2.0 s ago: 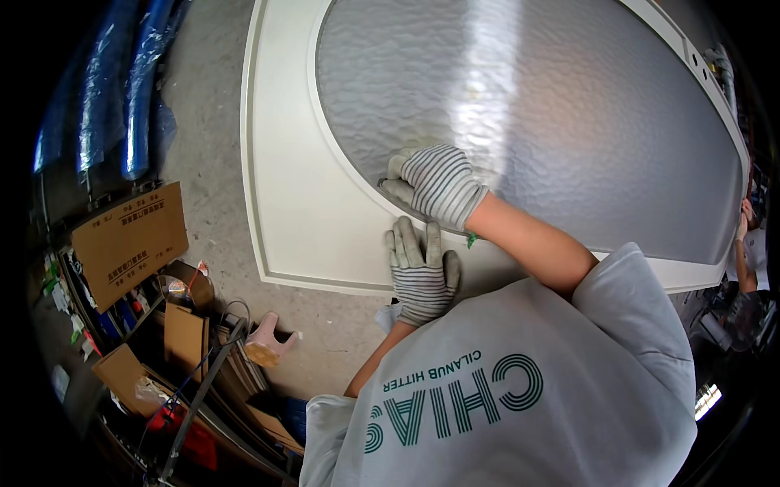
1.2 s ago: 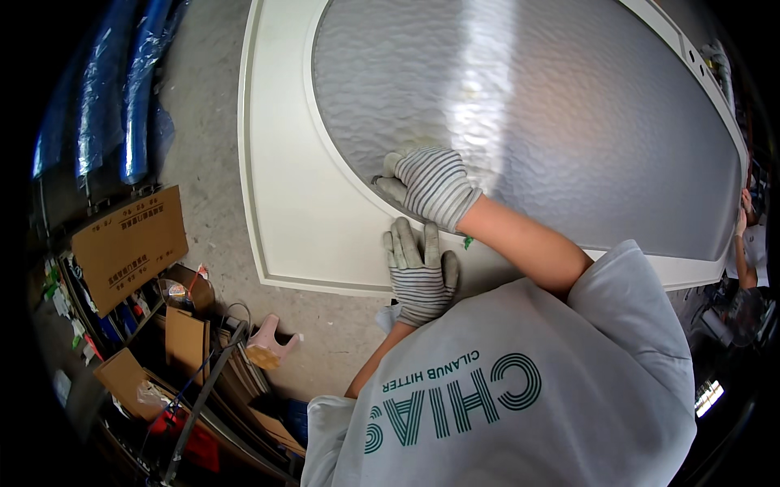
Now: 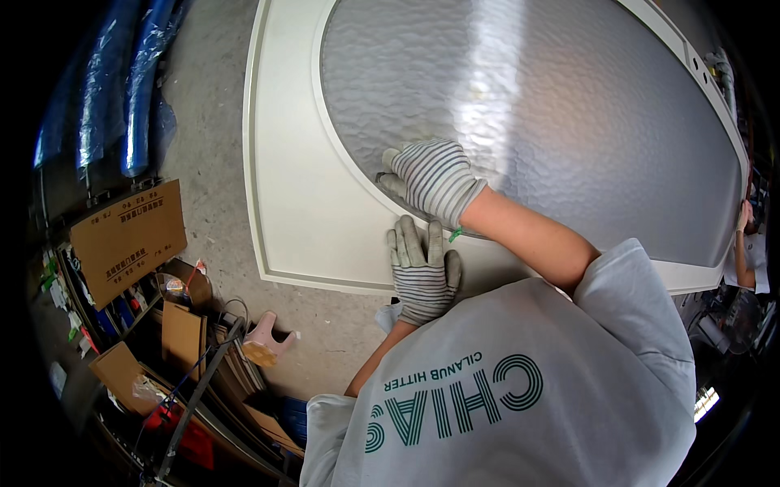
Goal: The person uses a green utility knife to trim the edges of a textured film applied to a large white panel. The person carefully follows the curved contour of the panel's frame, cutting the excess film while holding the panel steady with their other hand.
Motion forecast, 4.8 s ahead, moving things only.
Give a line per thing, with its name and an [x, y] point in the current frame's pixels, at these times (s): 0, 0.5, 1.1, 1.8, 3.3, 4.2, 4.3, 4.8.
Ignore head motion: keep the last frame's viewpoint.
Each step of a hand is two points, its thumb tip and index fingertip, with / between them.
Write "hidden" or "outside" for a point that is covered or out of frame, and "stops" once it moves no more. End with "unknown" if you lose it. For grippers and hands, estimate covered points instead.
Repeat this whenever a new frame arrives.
green utility knife: [381, 177] [381, 173] [382, 176] [383, 173] [390, 179] [393, 179] [393, 183] [396, 185]
right hand: [385, 181]/[403, 170] [386, 179]/[404, 169] [384, 178]/[404, 168] [386, 173]/[404, 160] [400, 181]/[410, 171] [395, 182]/[409, 170] [395, 187]/[411, 174] [401, 189]/[411, 173]

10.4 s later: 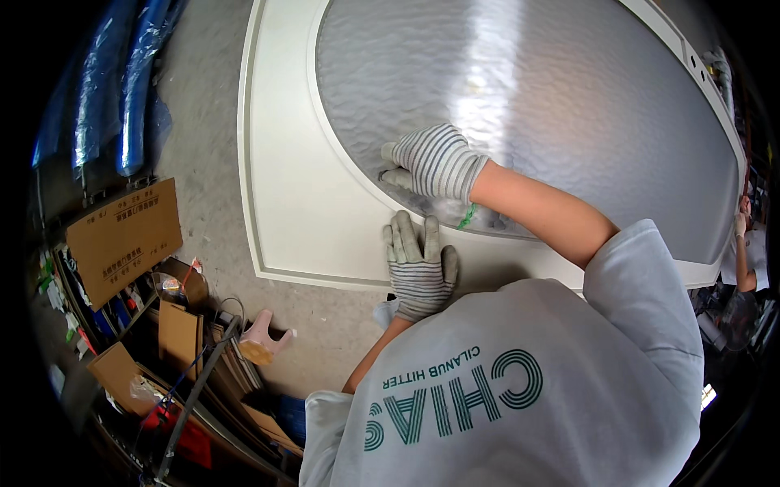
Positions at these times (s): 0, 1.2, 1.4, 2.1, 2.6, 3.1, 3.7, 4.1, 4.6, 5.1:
green utility knife: [384, 174] [380, 172] [381, 171] [382, 171] [385, 172] [401, 188] [394, 184] [402, 190] [406, 192] [399, 188]
right hand: [392, 179]/[409, 167] [387, 178]/[400, 163] [385, 176]/[401, 161] [389, 174]/[392, 157] [390, 178]/[404, 162] [400, 188]/[413, 172] [402, 189]/[414, 175] [403, 188]/[415, 175] [407, 191]/[420, 176] [402, 186]/[413, 172]

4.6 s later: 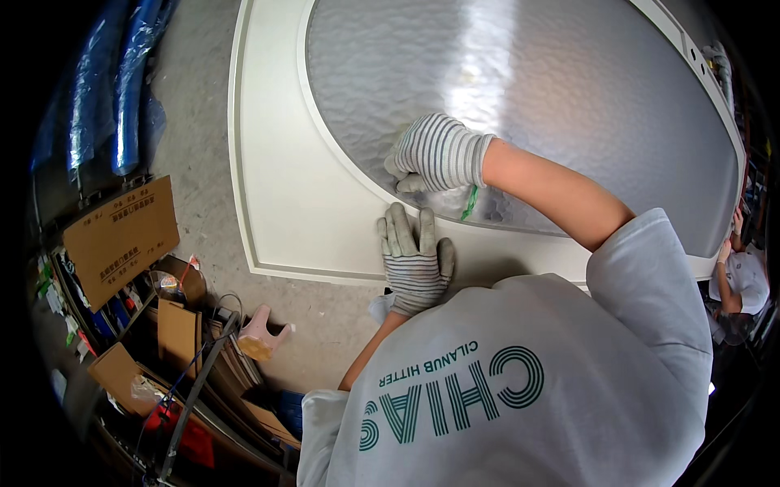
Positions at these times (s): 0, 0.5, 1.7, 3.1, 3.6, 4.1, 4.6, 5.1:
green utility knife: [400, 185] [392, 181] [400, 185] [394, 186] [408, 168] [412, 156] [375, 169] [383, 184]
right hand: [401, 184]/[414, 169] [395, 180]/[406, 165] [397, 185]/[411, 175] [397, 188]/[408, 175] [422, 174]/[416, 161] [426, 164]/[419, 147] [397, 179]/[382, 168] [408, 190]/[387, 179]

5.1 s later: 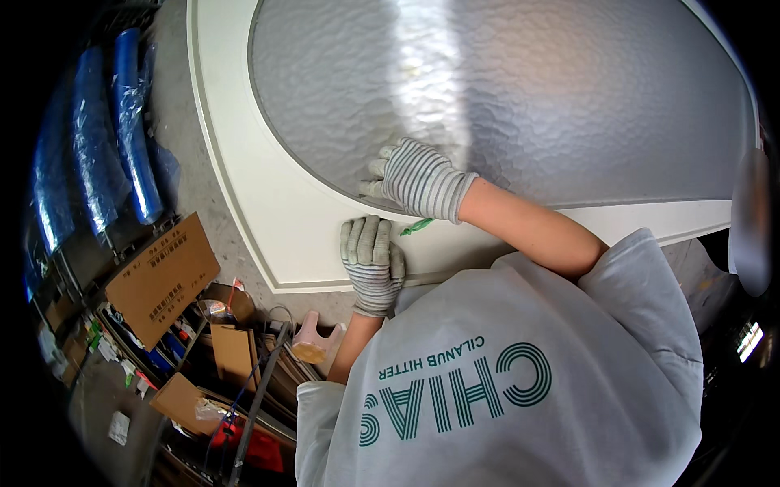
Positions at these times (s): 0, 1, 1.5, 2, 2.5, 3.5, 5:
green utility knife: [364, 194] [371, 193] [404, 188] [403, 196] [390, 197] [391, 194] [384, 199]
left hand: [393, 247]/[388, 223] [391, 245]/[386, 222] [368, 227]/[366, 202] [412, 258]/[418, 235] stops
right hand: [389, 193]/[369, 187] [395, 197]/[378, 189] [418, 195]/[404, 176] [417, 204]/[406, 186] [404, 212]/[391, 199] [403, 210]/[396, 195] [396, 204]/[388, 194]

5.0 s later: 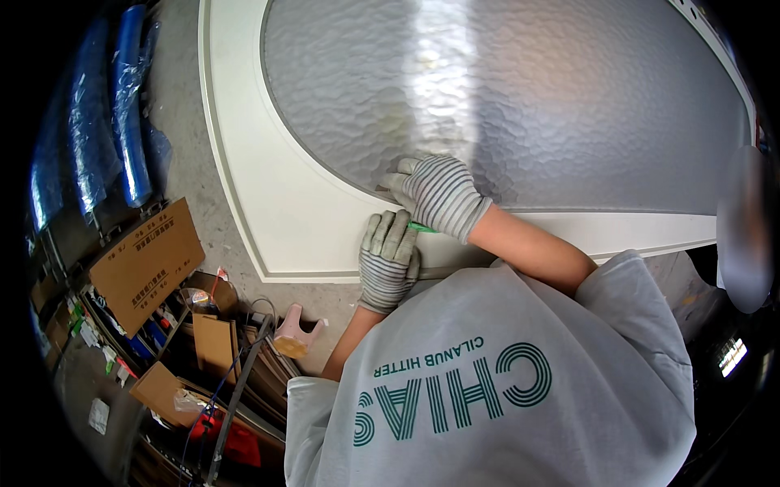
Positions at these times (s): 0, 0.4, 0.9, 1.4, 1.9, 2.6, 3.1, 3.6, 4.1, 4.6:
green utility knife: [385, 189] [386, 192] [388, 190] [384, 193] [400, 196] stops
right hand: [397, 194]/[390, 184] [400, 196]/[395, 186] [407, 194]/[405, 185] [414, 197]/[404, 188] [409, 195]/[399, 187] [409, 193]/[401, 182] [411, 197]/[406, 185] [408, 195]/[407, 187] [406, 194]/[411, 186] [408, 195]/[423, 189]

